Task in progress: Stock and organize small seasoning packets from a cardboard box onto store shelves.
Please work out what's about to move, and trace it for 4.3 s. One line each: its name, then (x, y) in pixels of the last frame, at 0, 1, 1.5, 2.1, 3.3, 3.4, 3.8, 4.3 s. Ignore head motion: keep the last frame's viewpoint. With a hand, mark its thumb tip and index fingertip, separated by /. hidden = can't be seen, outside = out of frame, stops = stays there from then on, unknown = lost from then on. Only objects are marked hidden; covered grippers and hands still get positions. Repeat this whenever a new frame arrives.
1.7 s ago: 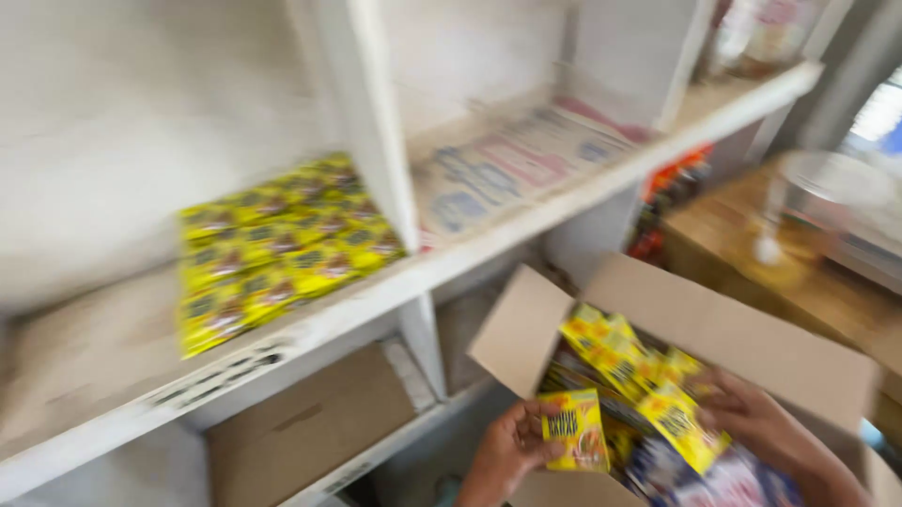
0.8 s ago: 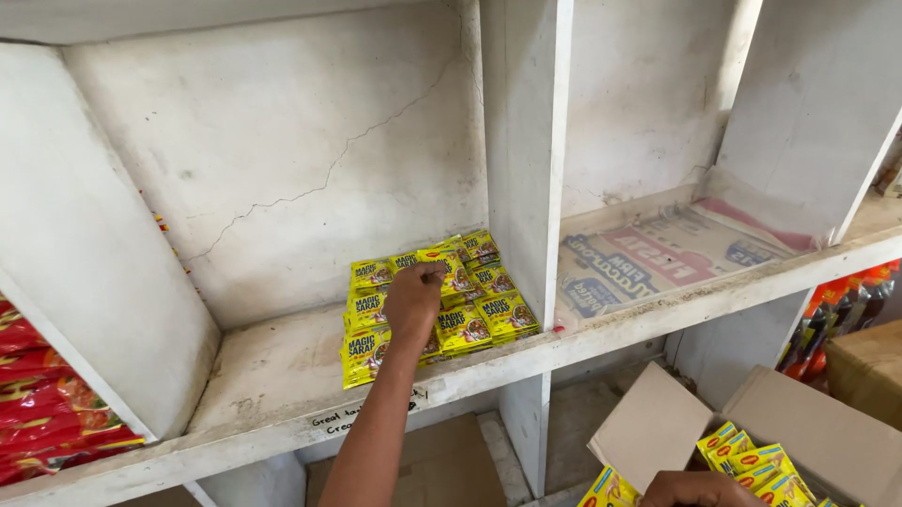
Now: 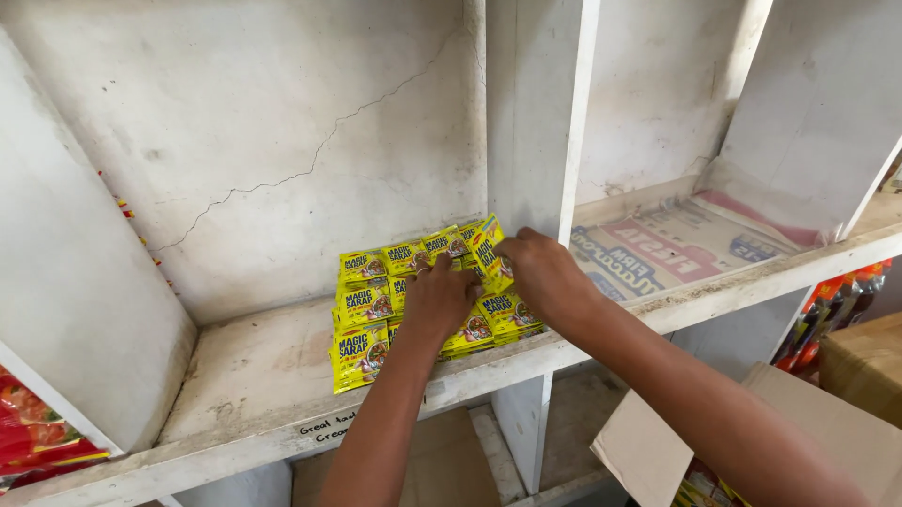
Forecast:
yellow Magic Sarap packet: (459, 277) (443, 281) (448, 281) (441, 284) (442, 285) (442, 285) (445, 281) (452, 282)
yellow Magic Sarap packet: (489, 253) (479, 274) (481, 278) hidden hidden hidden hidden hidden
left hand: (480, 291)/(478, 282) (422, 284)/(426, 267) (421, 273)/(425, 263) (377, 297)/(395, 281) (386, 316)/(406, 303) (387, 316)/(406, 303) (386, 317)/(405, 301) (451, 300)/(451, 283)
right hand: (516, 266)/(501, 253) (493, 272)/(494, 273) (488, 278)/(482, 276) (460, 300)/(447, 284) (459, 297)/(428, 276) (458, 298)/(434, 280) (461, 292)/(451, 278) (495, 291)/(485, 284)

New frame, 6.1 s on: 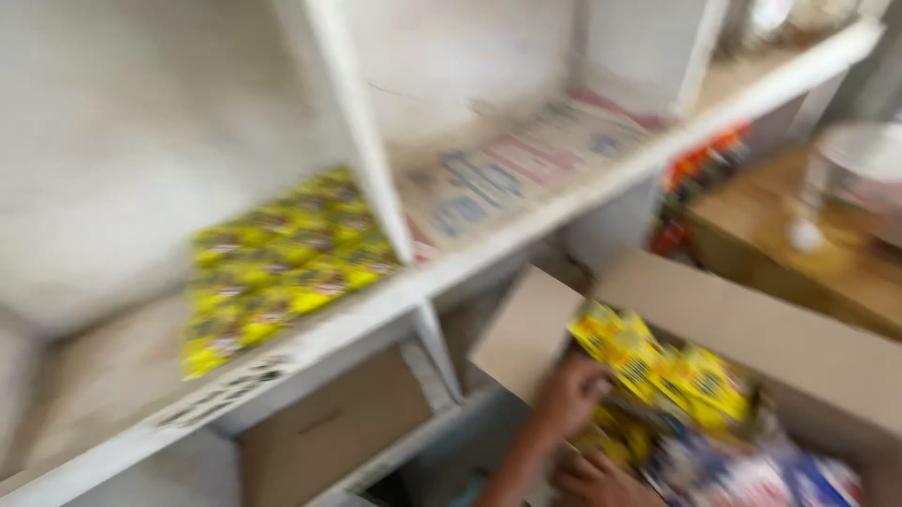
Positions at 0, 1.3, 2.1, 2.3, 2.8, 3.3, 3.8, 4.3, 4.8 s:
yellow Magic Sarap packet: hidden (698, 368) (631, 340) (637, 347) (631, 344) (639, 355) (646, 362) (587, 387) (432, 349)
yellow Magic Sarap packet: hidden hidden (679, 380) (680, 385) (686, 385) (675, 365) (724, 367) (688, 393) (635, 408)
left hand: (605, 384)/(608, 372) (688, 377)/(664, 368) (612, 349)/(604, 337) (619, 356)/(609, 346) (614, 353)/(606, 343) (633, 367)/(627, 349) (643, 387)/(640, 364) (576, 395)/(563, 344) (417, 378)/(416, 364)

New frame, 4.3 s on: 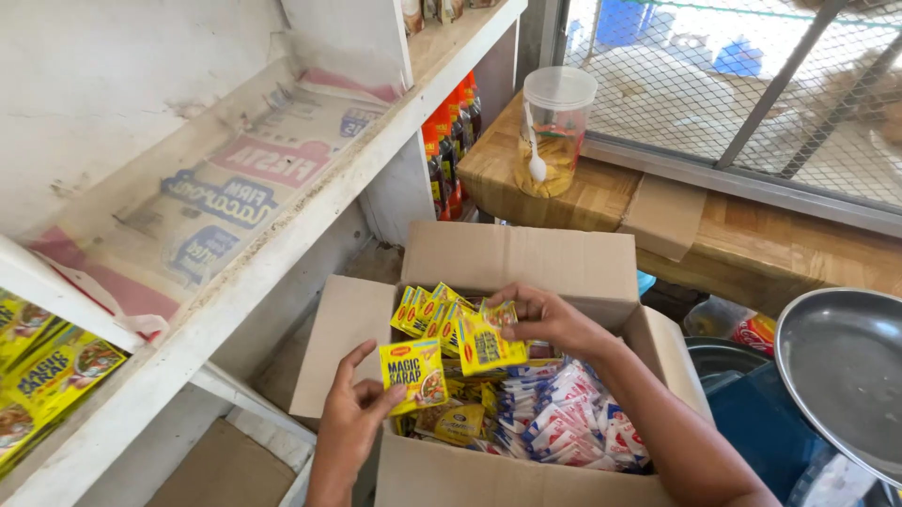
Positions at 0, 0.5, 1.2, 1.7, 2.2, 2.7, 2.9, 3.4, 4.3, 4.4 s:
yellow Magic Sarap packet: (413, 375) (233, 422) outside outside outside outside outside outside outside outside
yellow Magic Sarap packet: (490, 339) (469, 364) (77, 412) outside outside outside outside outside outside outside
left hand: (405, 388)/(379, 344) (221, 468)/(214, 452) outside outside outside outside outside outside outside outside
right hand: (507, 334)/(492, 307) (500, 330)/(486, 324) (132, 389)/(110, 379) outside outside outside outside outside outside outside

